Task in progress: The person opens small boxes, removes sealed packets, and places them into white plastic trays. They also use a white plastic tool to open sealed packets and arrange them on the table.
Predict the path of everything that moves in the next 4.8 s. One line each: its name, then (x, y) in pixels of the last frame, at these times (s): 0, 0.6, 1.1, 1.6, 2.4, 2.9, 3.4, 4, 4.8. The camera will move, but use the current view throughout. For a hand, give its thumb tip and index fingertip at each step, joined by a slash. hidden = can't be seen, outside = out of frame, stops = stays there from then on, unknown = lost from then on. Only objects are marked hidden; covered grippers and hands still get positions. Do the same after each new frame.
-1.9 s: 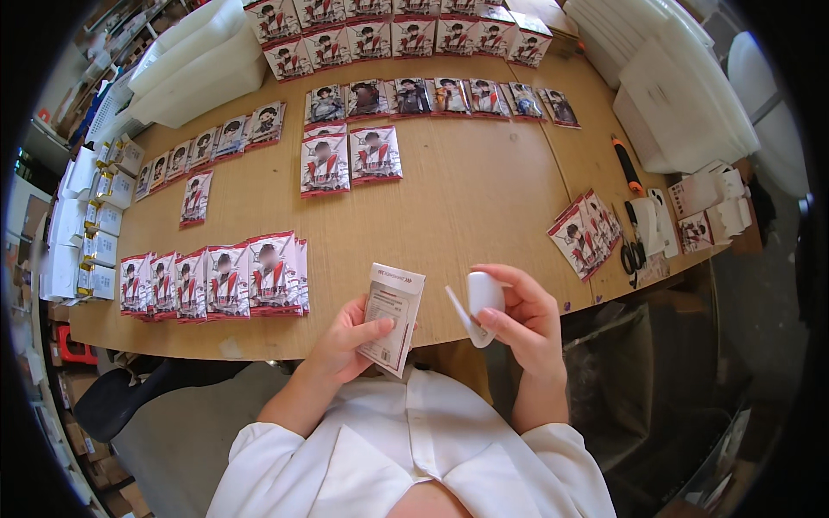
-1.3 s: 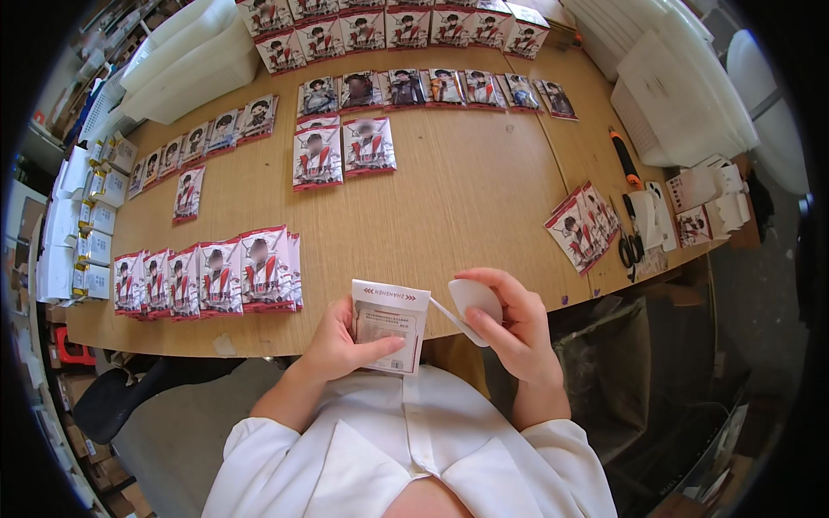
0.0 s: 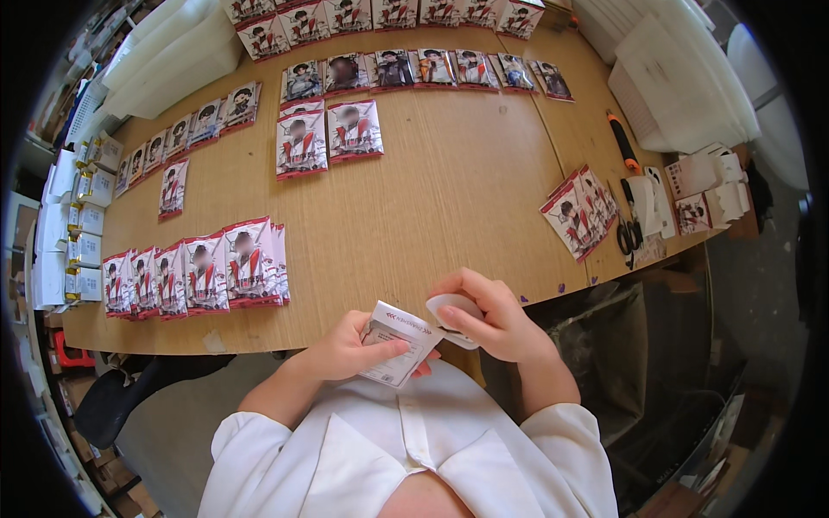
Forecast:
white plastic letter opener: (455, 319) (450, 322) (444, 316) (436, 306) (429, 299) (422, 307) (504, 242) (517, 246) (517, 246)
red and white card packet: (398, 346) (413, 355) (431, 363) (440, 359) (443, 359) (449, 365) (397, 294) (405, 301) (441, 274)
left hand: (408, 345)/(429, 337) (421, 358)/(440, 354) (437, 363)/(455, 356) (452, 358)/(469, 353) (453, 355)/(469, 341) (464, 365)/(481, 348) (389, 315)/(419, 248) (426, 347)/(408, 253) (414, 284)/(403, 258)
right hand: (444, 307)/(438, 298) (438, 311)/(441, 310) (434, 310)/(435, 304) (427, 303)/(427, 297) (423, 304)/(422, 293) (408, 315)/(408, 302) (499, 227)/(505, 216) (428, 337)/(454, 241) (444, 305)/(463, 272)

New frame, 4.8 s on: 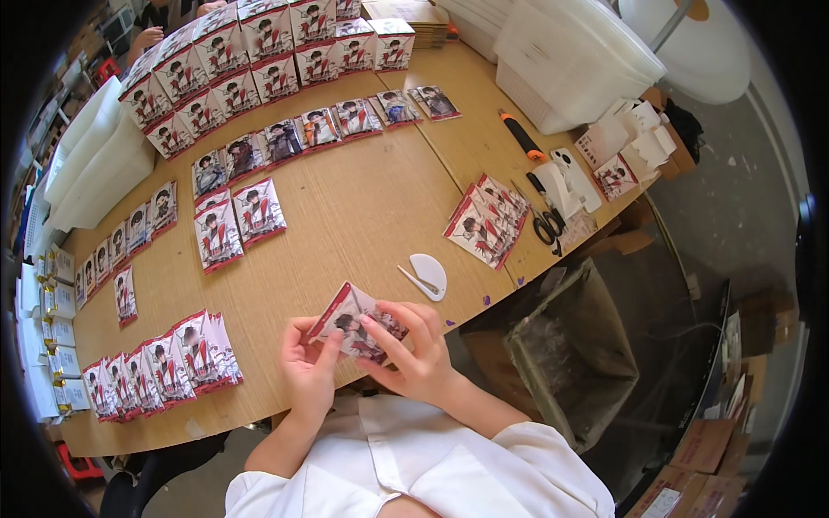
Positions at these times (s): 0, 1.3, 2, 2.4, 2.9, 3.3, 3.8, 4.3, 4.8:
white plastic letter opener: (426, 276) (426, 276) (426, 276) (426, 276) (429, 274) (435, 271) (433, 272) (380, 314) (377, 334)
red and white card packet: (356, 325) (457, 237) stops
red and white card packet: (199, 350) (196, 352) (174, 343) (329, 338) (321, 362) (312, 360) (322, 340) (312, 348) (314, 350)
left hand: (340, 338)/(324, 318) (223, 362)/(191, 345) (175, 384)/(164, 366) (287, 345)/(283, 322) (300, 335)/(315, 329) (294, 338)/(307, 326) (303, 343)/(308, 316) (288, 334)/(311, 321) (304, 355)/(303, 323)
right hand: (372, 350)/(373, 318) (460, 264)/(463, 238) (384, 311)/(374, 292) (343, 353)/(338, 331) (438, 276)/(455, 259) (438, 274)/(449, 251) (432, 280)/(446, 251) (384, 313)/(371, 278) (380, 316)/(358, 298)

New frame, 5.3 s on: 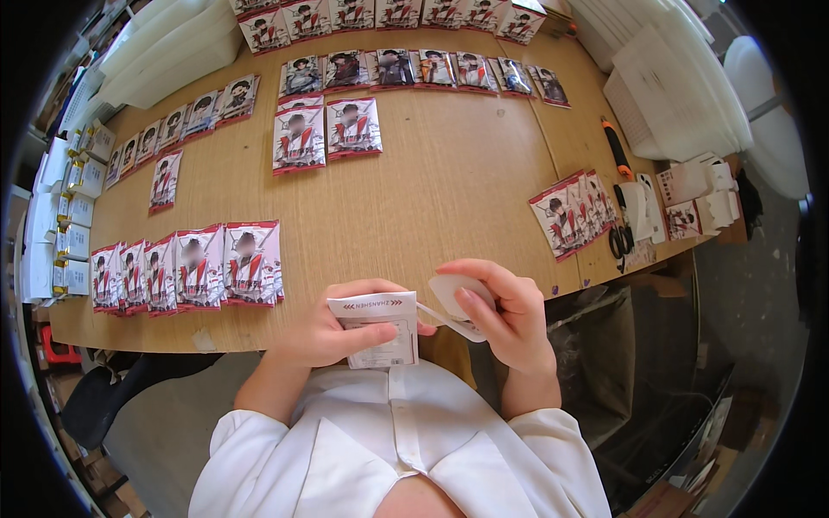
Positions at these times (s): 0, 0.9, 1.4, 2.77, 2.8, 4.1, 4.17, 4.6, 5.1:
white plastic letter opener: (459, 304) (469, 304) (465, 320) (492, 235) (487, 239) (453, 262) (453, 262) (454, 258) (453, 272)
red and white card packet: (377, 329) (402, 322) (411, 341) (427, 312) (418, 305) (547, 220) (548, 225) stops
red and white card packet: (251, 260) (251, 260) (251, 260) (251, 260) (251, 260) (251, 260) (251, 260) (256, 255) (327, 280)
left hand: (395, 334)/(411, 303) (399, 326)/(422, 311) (413, 347)/(431, 339) (427, 308)/(445, 298) (416, 297)/(436, 285) (313, 278)/(307, 248) (295, 273)/(281, 240) (277, 273)/(263, 237) (302, 280)/(296, 243)
right hand: (460, 292)/(448, 268) (472, 286)/(455, 275) (454, 301)/(447, 302) (487, 212)/(482, 212) (483, 218)/(479, 215) (538, 249)/(544, 223) (531, 253)/(538, 226) (460, 266)/(463, 234) (454, 275)/(459, 233)

